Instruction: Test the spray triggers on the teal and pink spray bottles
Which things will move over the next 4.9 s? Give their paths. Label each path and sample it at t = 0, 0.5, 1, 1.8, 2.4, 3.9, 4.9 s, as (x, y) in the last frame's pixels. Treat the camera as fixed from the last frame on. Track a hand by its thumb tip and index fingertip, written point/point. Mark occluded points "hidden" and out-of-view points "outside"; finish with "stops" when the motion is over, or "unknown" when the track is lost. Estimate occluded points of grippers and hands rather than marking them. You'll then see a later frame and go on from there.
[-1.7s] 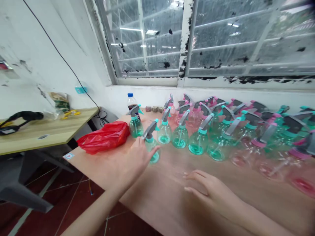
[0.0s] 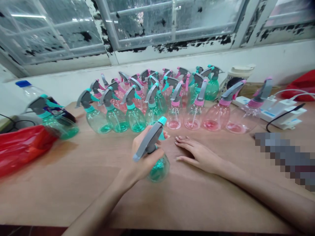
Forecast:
left hand: (161, 149)/(166, 138) (160, 148)/(167, 134) (159, 149)/(166, 130) (156, 148)/(164, 131) (157, 149)/(165, 129) (161, 144)/(163, 124) (156, 147)/(161, 133)
right hand: (178, 160)/(174, 144) (179, 159)/(174, 144) (180, 159)/(175, 144) (180, 161)/(174, 147) (176, 169)/(169, 154) stops

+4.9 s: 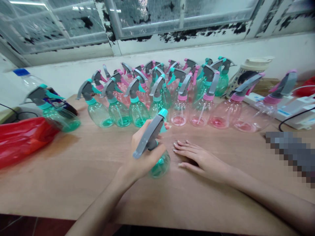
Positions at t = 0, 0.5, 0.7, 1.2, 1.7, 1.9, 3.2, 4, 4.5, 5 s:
teal spray bottle with grey trigger head: (157, 153) (157, 153) (157, 153) (157, 154) (157, 155) (158, 153) (109, 155) (71, 125) (77, 119) (78, 115)
teal spray bottle with grey trigger head: (98, 110) (98, 110) (98, 110) (98, 110) (98, 110) (98, 110) (98, 110) (93, 116) (97, 118) (93, 126)
left hand: (162, 143)/(168, 128) (165, 139)/(166, 120) (165, 138)/(166, 120) (166, 138)/(167, 120) (164, 139)/(166, 134) (166, 140)/(168, 127) (110, 147)/(109, 141) (71, 117)/(68, 116) (77, 111)/(74, 110) (59, 117)/(56, 112)

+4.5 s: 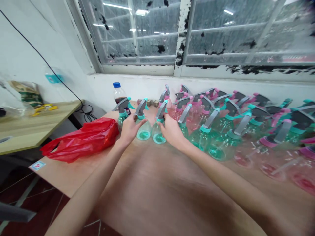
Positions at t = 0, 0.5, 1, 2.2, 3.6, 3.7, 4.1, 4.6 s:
teal spray bottle with grey trigger head: (159, 128) (158, 137) (185, 187) (251, 218) (256, 220) (254, 219) (256, 221) (254, 219)
left hand: (146, 119)/(142, 117) (141, 124)/(134, 117) (211, 185)/(194, 146) (278, 214)/(287, 197) (290, 217)/(299, 189) (288, 217)/(297, 191) (288, 214)/(291, 200) (284, 215)/(291, 181)
right hand: (160, 123)/(160, 117) (158, 133)/(160, 125) (191, 186)/(186, 174) (256, 203)/(241, 182) unknown

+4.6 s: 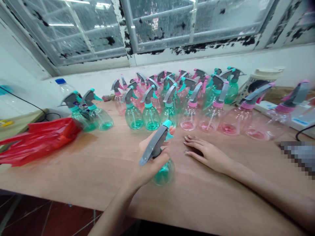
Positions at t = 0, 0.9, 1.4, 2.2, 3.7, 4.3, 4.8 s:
left hand: (169, 150)/(176, 127) (169, 150)/(175, 127) (170, 147)/(177, 135) (170, 147)/(177, 129) (173, 150)/(177, 138) stops

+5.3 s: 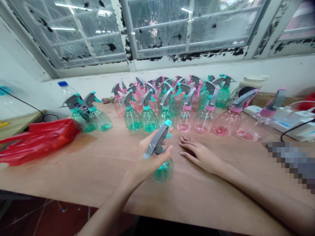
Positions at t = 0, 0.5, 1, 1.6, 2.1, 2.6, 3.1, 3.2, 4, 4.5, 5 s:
teal spray bottle with grey trigger head: (161, 160) (159, 160) (131, 158) (109, 128) (114, 121) (116, 116) stops
teal spray bottle with grey trigger head: (132, 115) (132, 115) (132, 115) (130, 119) (132, 121) (130, 139) (151, 156) (155, 156) (161, 160) stops
left hand: (171, 147)/(172, 131) (168, 160)/(164, 142) (134, 164)/(126, 150) (112, 131)/(103, 123) (118, 123)/(108, 115) (109, 125)/(105, 120) (157, 156)/(153, 129) (166, 151)/(162, 127) (168, 147)/(173, 131) (167, 145)/(172, 141) (170, 147)/(176, 127)
right hand: (182, 154)/(178, 145) (182, 154)/(178, 146) (162, 146)/(161, 143) (125, 119)/(132, 108) (124, 114)/(131, 111) (119, 138)/(129, 132) (147, 156)/(153, 145) (149, 158)/(158, 147) (184, 153)/(183, 141) (184, 152)/(181, 142) unknown

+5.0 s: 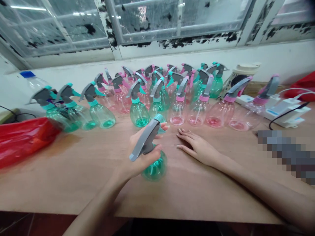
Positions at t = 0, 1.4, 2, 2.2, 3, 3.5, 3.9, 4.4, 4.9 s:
left hand: (162, 145)/(167, 122) (160, 141)/(161, 137) (162, 144)/(164, 125) (163, 144)/(164, 125) (160, 142)/(164, 135) (162, 142)/(165, 124) (162, 143)/(165, 118) (161, 144)/(167, 122) (159, 146)/(162, 136)

